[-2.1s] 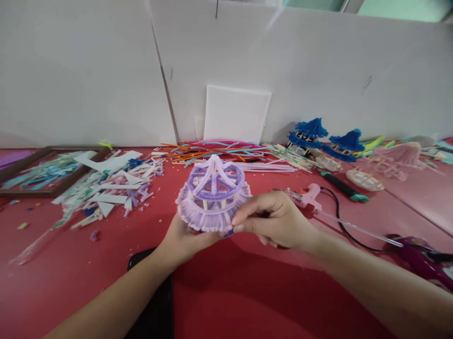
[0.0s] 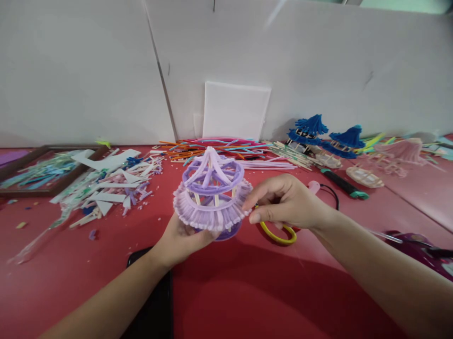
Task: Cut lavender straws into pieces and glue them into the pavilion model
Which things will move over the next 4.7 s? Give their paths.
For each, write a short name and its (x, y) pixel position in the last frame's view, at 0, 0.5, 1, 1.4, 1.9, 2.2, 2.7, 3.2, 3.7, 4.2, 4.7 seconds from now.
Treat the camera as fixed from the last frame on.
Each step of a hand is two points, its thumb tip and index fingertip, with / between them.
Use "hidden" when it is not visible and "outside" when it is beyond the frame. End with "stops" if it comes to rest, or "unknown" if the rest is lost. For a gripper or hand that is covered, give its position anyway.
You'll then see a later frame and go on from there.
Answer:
lavender pavilion model: (212, 195) (208, 192) (212, 193) (210, 193) (212, 195) (209, 192) (213, 191) (212, 191) (204, 190) (212, 194) (212, 194)
left hand: (226, 228)/(218, 187) (223, 222)/(213, 183) (227, 228)/(216, 186) (227, 227)/(215, 188) (223, 227)/(218, 193) (222, 221)/(213, 188) (228, 224)/(221, 194) (224, 219)/(212, 192) (224, 215)/(214, 193) (228, 222)/(224, 199) (227, 223)/(223, 199)
right hand: (247, 222)/(240, 213) (240, 213)/(234, 204) (236, 215)/(236, 213) (233, 219)/(235, 217) (233, 225)/(234, 222) (229, 222)/(230, 218) (226, 225)/(223, 219) (224, 222)/(224, 221) (227, 228)/(218, 205) (232, 220)/(228, 216) (232, 221)/(228, 221)

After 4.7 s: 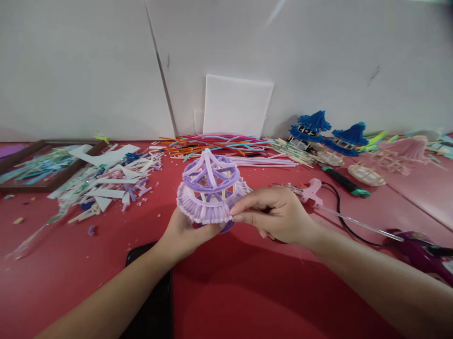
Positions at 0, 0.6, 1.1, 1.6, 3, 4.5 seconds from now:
left hand: (227, 220)/(224, 196) (227, 220)/(221, 193) (228, 226)/(224, 195) (219, 213)/(205, 183) (231, 224)/(222, 195) (227, 228)/(225, 198)
right hand: (232, 219)/(229, 218) (232, 218)/(232, 218) (235, 226)/(238, 223) (234, 212)/(230, 208) (228, 226)/(225, 225) (233, 225)/(229, 221)

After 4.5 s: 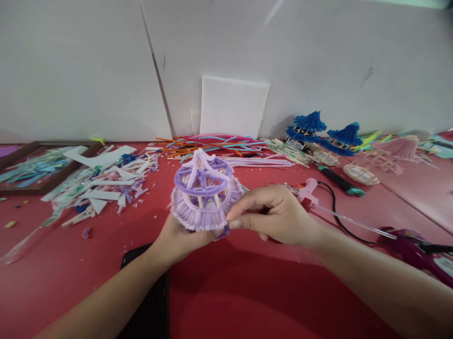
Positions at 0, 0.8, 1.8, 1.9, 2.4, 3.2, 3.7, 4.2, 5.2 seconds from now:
lavender pavilion model: (206, 193) (201, 190) (211, 171) (213, 168) (217, 167) (206, 175) (233, 130) (208, 162) (209, 201)
left hand: (223, 229)/(221, 198) (214, 218)/(214, 195) (202, 198)/(195, 183) (204, 199)/(196, 182) (191, 199)/(179, 177) (216, 208)/(200, 193) (206, 204)/(195, 185) (164, 183)/(169, 175) (214, 229)/(190, 163)
right hand: (228, 226)/(224, 222) (242, 193)/(235, 188) (230, 185)/(224, 182) (232, 184)/(226, 181) (234, 183)/(227, 180) (222, 192)/(219, 188) (239, 145)/(236, 149) (221, 168)/(218, 164) (209, 223)/(229, 162)

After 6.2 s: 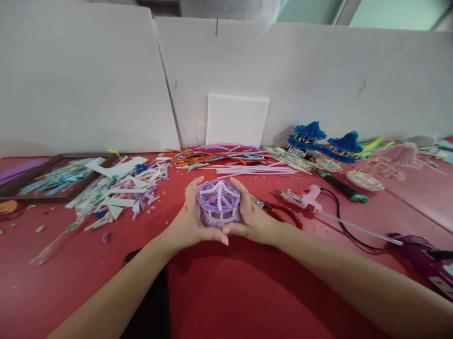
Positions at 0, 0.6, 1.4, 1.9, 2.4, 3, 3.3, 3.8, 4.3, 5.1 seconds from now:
left hand: (228, 241)/(203, 177) (211, 217)/(203, 180) (220, 228)/(206, 176) (222, 230)/(202, 179) (221, 228)/(205, 182) (225, 241)/(208, 183) (219, 249)/(208, 184) (223, 240)/(208, 187) (207, 225)/(209, 184) (213, 239)/(209, 186)
right hand: (221, 234)/(229, 179) (222, 231)/(228, 178) (218, 223)/(226, 174) (217, 224)/(229, 176) (218, 224)/(227, 176) (223, 238)/(235, 170) (226, 232)/(236, 171) (226, 248)/(229, 179) (234, 232)/(229, 180) (234, 223)/(231, 180)

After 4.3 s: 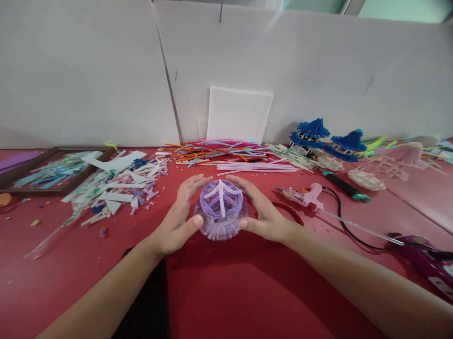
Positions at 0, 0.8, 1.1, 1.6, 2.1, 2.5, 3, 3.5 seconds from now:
left hand: (208, 222)/(210, 180) (213, 237)/(209, 182) (211, 226)/(202, 177) (220, 229)/(210, 182) (215, 235)/(206, 180) (221, 231)/(209, 186) (220, 220)/(211, 183) (218, 220)/(211, 184)
right hand: (235, 230)/(230, 176) (234, 220)/(231, 177) (232, 237)/(232, 182) (223, 226)/(234, 181) (231, 227)/(231, 184) (234, 218)/(242, 214) (228, 229)/(226, 218) (229, 227)/(226, 219)

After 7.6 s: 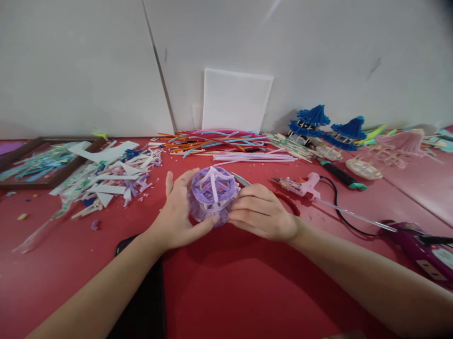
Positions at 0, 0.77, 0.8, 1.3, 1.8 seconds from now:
right hand: (231, 220)/(229, 219) (236, 213)/(233, 206) (238, 206)/(235, 200) (229, 216)/(219, 176) (224, 226)/(222, 171)

